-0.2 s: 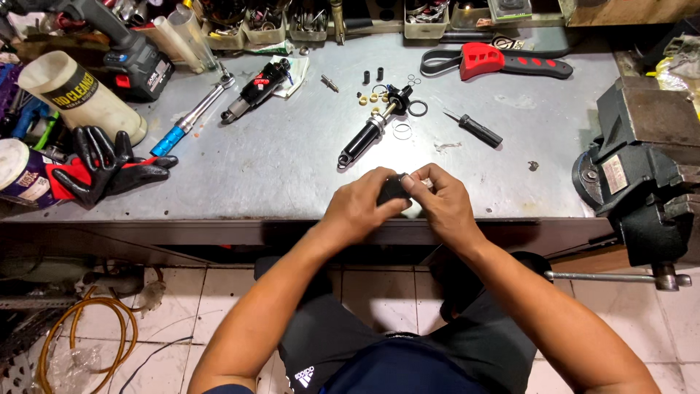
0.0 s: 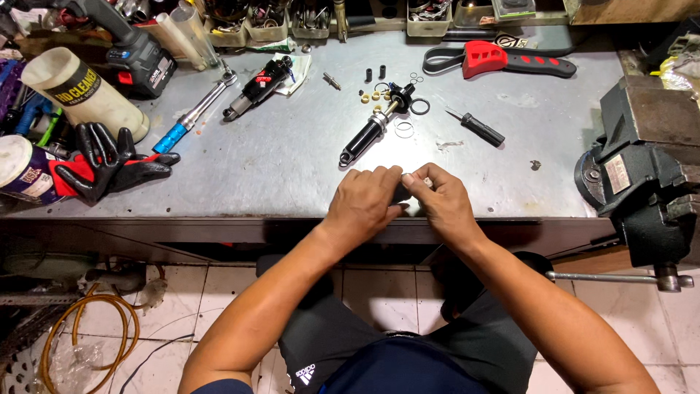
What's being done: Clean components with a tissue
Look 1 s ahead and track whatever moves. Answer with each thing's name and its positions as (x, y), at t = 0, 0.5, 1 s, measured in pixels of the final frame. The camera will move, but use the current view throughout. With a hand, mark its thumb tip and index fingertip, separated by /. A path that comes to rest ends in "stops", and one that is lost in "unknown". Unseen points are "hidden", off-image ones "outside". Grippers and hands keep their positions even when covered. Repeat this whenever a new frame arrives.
right hand: (405, 176)/(407, 187) (405, 178)/(406, 189) (435, 182)/(432, 169)

